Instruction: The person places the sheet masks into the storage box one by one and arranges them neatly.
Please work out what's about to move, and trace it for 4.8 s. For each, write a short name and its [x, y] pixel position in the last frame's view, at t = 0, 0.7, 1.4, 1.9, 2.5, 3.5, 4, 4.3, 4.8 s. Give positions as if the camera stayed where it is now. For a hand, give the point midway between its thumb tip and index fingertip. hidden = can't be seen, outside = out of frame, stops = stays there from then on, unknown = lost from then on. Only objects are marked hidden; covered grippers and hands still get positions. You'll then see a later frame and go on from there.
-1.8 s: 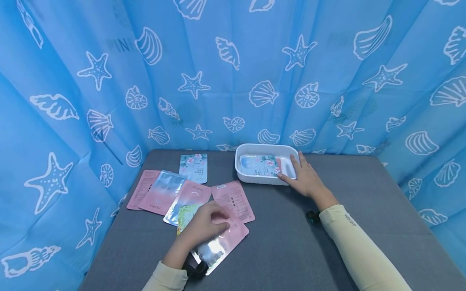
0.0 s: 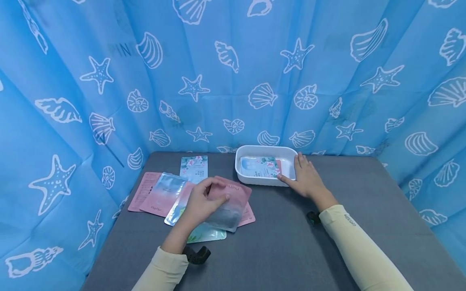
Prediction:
pink and silver sheet mask: [228, 204] [230, 192] [235, 172] [246, 153] [241, 147] [238, 159] [249, 164] stops
left hand: [232, 191] [233, 180] [238, 160] [248, 141] [236, 139] [234, 154] [238, 158] [235, 160] [240, 167]

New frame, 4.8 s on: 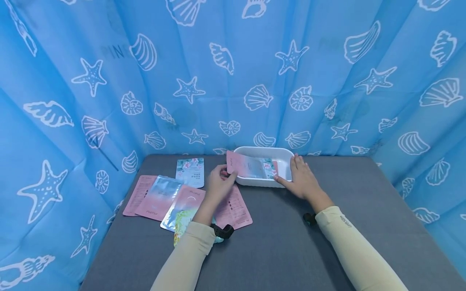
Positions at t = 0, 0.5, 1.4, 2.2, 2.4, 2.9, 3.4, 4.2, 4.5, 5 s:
left hand: [237, 168] [242, 173] [227, 184] [217, 192] [218, 192] [219, 191] [221, 191] [223, 188] [227, 191] [230, 190]

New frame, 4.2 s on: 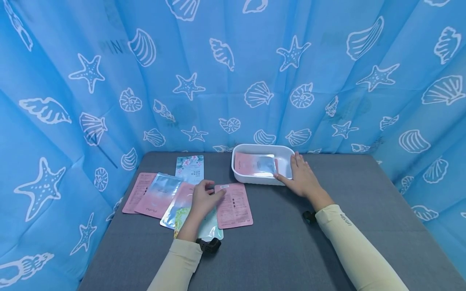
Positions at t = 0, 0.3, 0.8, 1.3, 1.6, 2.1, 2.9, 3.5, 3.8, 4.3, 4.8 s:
pink sheet mask with printed text: [233, 205] [235, 206] [235, 205] [232, 205] [231, 206] [229, 206] [229, 211] [227, 203] [228, 199] [233, 195] [232, 193]
left hand: [223, 187] [227, 190] [230, 189] [231, 189] [230, 189] [231, 193] [230, 196] [228, 189] [229, 185] [232, 181] [230, 178]

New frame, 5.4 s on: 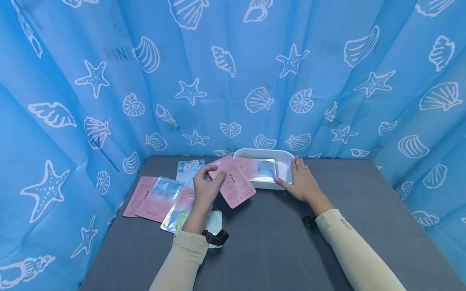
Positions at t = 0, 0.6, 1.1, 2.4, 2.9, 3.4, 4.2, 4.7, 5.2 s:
pink sheet mask with printed text: [232, 181] [229, 168] [231, 164] [254, 167] stops
left hand: [226, 169] [222, 163] [224, 162] [231, 167] [239, 170] [240, 170] [225, 179] [223, 201] [223, 209]

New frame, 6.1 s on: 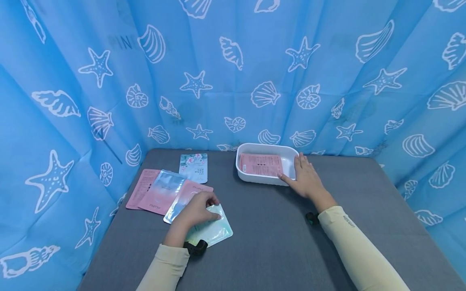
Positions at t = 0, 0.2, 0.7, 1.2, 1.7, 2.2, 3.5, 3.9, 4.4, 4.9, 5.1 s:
green and yellow floral sheet mask: [207, 228] [207, 229] [209, 229] [209, 228] [209, 226] [210, 224] [220, 210] [224, 203] [229, 190] [240, 176] [244, 173]
left hand: [224, 212] [224, 212] [223, 210] [224, 206] [225, 201] [226, 199] [232, 190] [234, 186] [237, 174] [246, 160] [251, 157]

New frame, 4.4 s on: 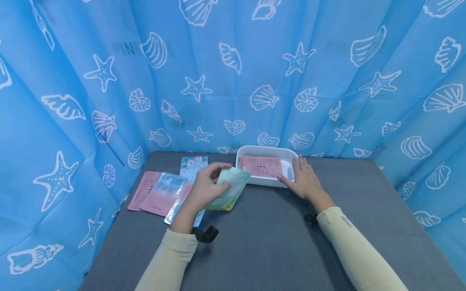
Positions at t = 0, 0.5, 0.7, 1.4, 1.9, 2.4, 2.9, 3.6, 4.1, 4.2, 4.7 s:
green and yellow floral sheet mask: [228, 189] [238, 176] [243, 173] [252, 162] [249, 155] [243, 158] [241, 162] [262, 167] stops
left hand: [236, 175] [244, 161] [250, 158] [257, 146] [251, 138] [242, 143] [235, 150] [236, 163] [228, 169] [226, 170] [210, 178]

